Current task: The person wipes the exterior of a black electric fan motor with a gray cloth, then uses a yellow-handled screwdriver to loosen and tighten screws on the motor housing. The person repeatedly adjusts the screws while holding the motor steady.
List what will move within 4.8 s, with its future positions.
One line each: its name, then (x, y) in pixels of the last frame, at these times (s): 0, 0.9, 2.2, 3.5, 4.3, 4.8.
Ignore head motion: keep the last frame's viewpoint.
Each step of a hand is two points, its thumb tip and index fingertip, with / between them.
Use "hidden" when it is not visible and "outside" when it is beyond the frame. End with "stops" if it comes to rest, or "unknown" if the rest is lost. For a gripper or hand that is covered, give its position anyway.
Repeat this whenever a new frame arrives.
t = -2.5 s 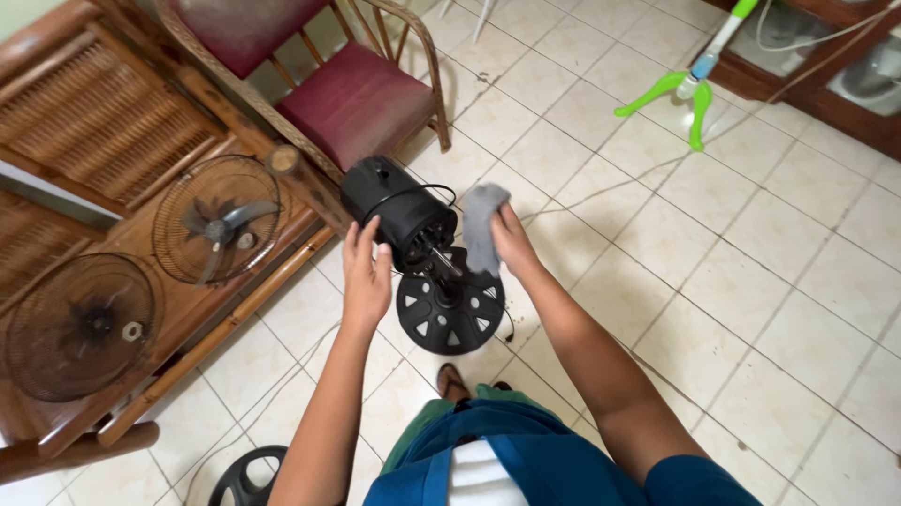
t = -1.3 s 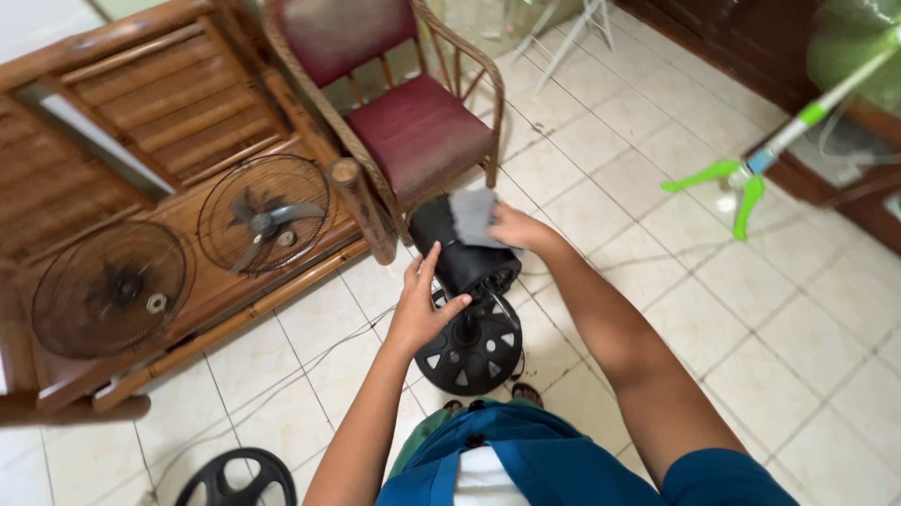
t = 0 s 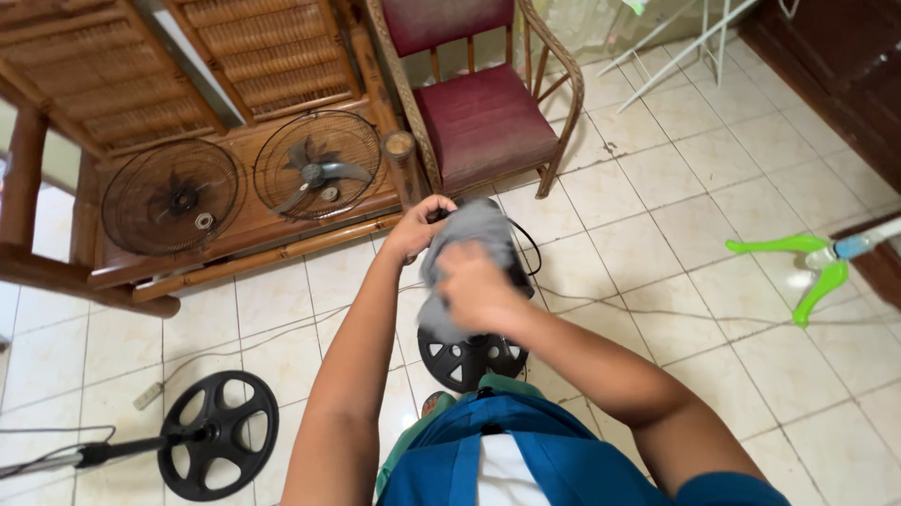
gray cloth: (467, 242) (536, 188) (518, 278) (470, 306) (485, 304) (487, 318)
left hand: (458, 219)/(458, 211) (427, 242)/(424, 229) (458, 254)/(435, 222) (416, 457)/(404, 437) (467, 286)/(472, 245) (460, 303)/(481, 255)
right hand: (453, 307)/(449, 299) (582, 162)/(552, 157) (532, 281)/(511, 274) (467, 322)/(472, 309) (480, 327)/(495, 303) (481, 342)/(501, 337)

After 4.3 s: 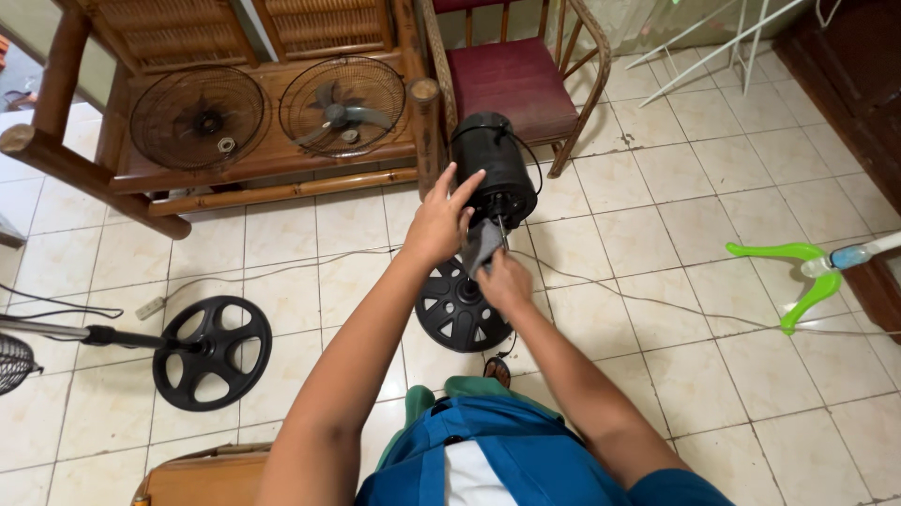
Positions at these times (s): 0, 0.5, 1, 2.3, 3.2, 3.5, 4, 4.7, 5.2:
gray cloth: (484, 246) (484, 263) (412, 376) outside outside outside outside (264, 504) hidden
yellow-handled screwdriver: outside outside outside outside outside outside outside (498, 408) (608, 278)
left hand: (470, 212)/(481, 171) (461, 230)/(489, 184) (430, 392)/(395, 351) outside outside outside outside/(306, 504) (385, 289)/(401, 290) (468, 172)/(468, 160)
right hand: (476, 267)/(494, 248) (475, 285)/(495, 285) (426, 349)/(413, 365) outside outside outside (355, 469)/(353, 466) (490, 405)/(500, 385) (572, 336)/(601, 313)

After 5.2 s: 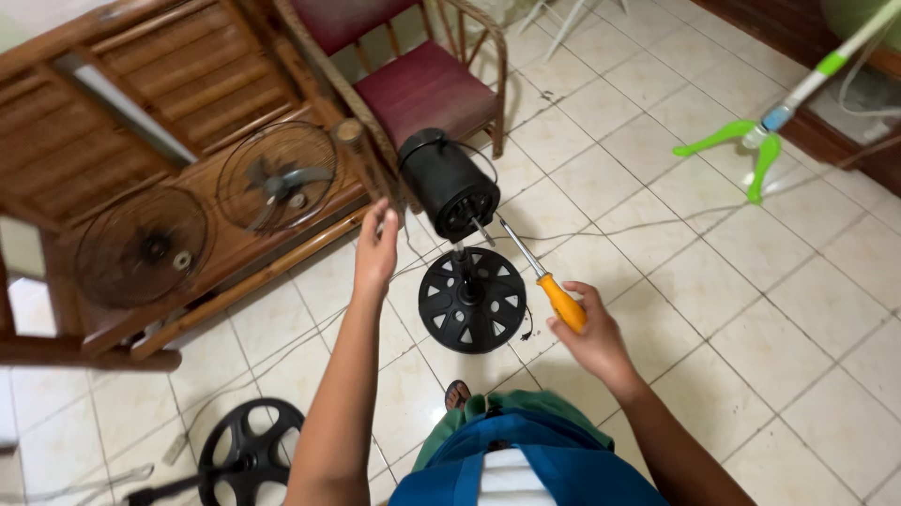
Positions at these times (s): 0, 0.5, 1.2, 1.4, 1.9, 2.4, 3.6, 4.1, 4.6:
yellow-handled screwdriver: (546, 281) (526, 263) (517, 248) (516, 247) (518, 245) (517, 245) (509, 259) stops
left hand: (390, 214)/(386, 200) (426, 138)/(408, 125) (441, 152)/(409, 130) (441, 152)/(409, 129) (443, 153)/(411, 131) (445, 154)/(413, 132) (446, 155)/(412, 132) (451, 150)/(425, 134) (453, 151)/(427, 135)
right hand: (553, 321)/(569, 287) (536, 307)/(543, 275) (529, 297)/(526, 261) (529, 297)/(526, 262) (532, 296)/(524, 261) (540, 296)/(518, 266) (544, 293)/(515, 279) (541, 285)/(512, 272) (515, 300)/(510, 269)

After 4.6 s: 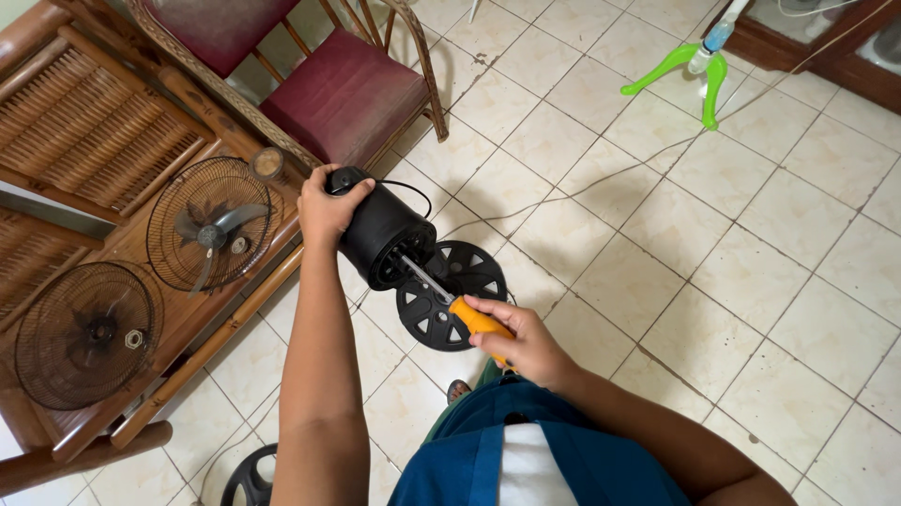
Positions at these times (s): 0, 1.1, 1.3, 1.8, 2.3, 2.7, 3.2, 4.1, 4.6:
yellow-handled screwdriver: (458, 305) (460, 301) (462, 301) (458, 294) (453, 295) (453, 295) (454, 298) (471, 311) (480, 291)
left hand: (371, 184)/(340, 171) (373, 182)/(342, 170) (375, 182)/(341, 168) (374, 181)/(342, 168) (374, 179)/(339, 166) (374, 180)/(337, 166) (374, 181)/(336, 167) (350, 203)/(286, 192) (386, 283)/(396, 286)
right hand: (475, 339)/(464, 300) (478, 326)/(471, 297) (478, 326)/(471, 289) (481, 322)/(462, 281) (489, 330)/(458, 281) (466, 330)/(459, 283) (462, 331)/(463, 282) (512, 346)/(484, 315) (507, 328)/(492, 298)

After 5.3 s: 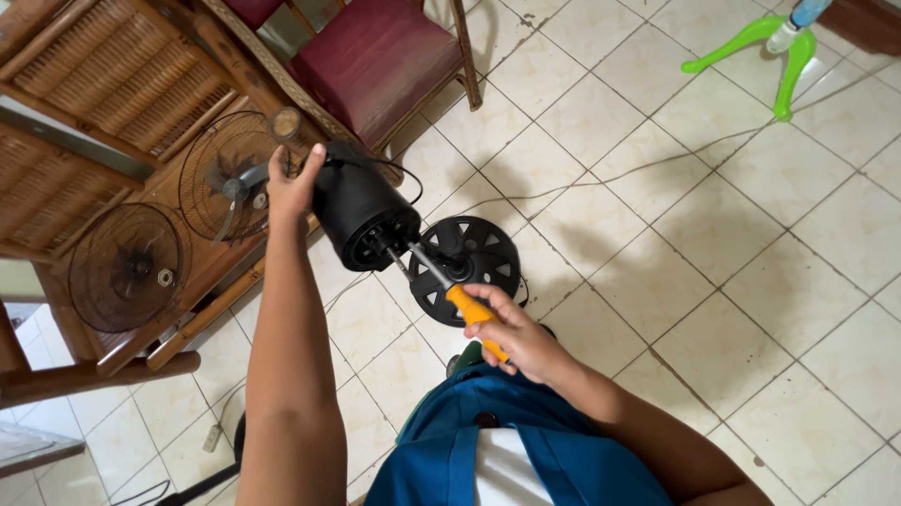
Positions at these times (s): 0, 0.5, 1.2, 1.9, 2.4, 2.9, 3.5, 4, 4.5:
left hand: (321, 148)/(280, 147) (314, 154)/(311, 157) (317, 153)/(313, 158) (321, 151)/(318, 158) (322, 151)/(318, 158) (324, 149)/(319, 157) (324, 150)/(320, 157) (312, 139)/(316, 159) (341, 151)/(342, 147)
right hand: (475, 328)/(465, 290) (464, 332)/(459, 293) (464, 330)/(457, 292) (461, 333)/(456, 293) (460, 333)/(456, 293) (460, 334)/(455, 293) (476, 324)/(462, 288) (484, 312)/(460, 296) (478, 308)/(460, 289)

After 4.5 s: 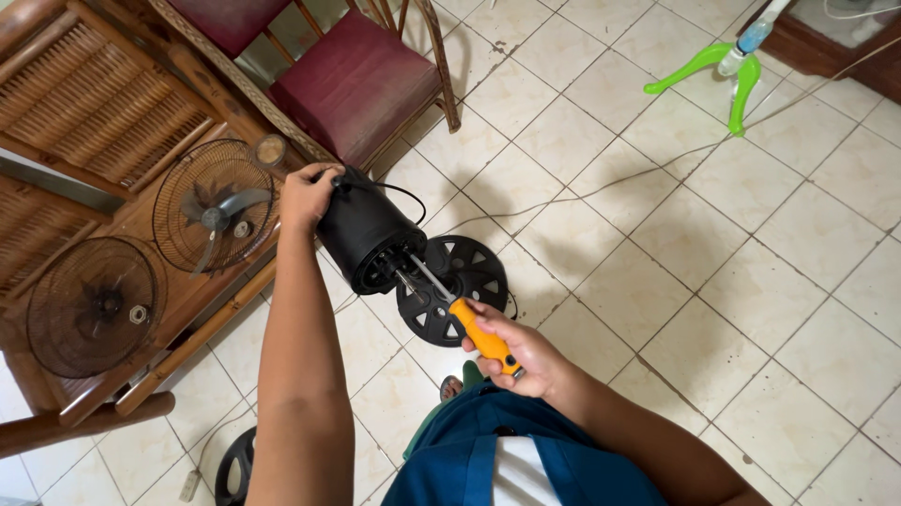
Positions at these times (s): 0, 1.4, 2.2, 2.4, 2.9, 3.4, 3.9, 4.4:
left hand: (336, 171)/(335, 168) (338, 172)/(337, 167) (338, 168)/(338, 165) (339, 168)/(337, 166) (339, 170)/(338, 166) (342, 171)/(341, 166) (298, 157)/(276, 149) (396, 278)/(419, 272)
right hand: (483, 319)/(463, 302) (476, 344)/(482, 290) (480, 337)/(477, 304) (477, 335)/(472, 306) (493, 317)/(484, 295) (476, 338)/(463, 298) (467, 335)/(482, 317) (479, 335)/(481, 299)

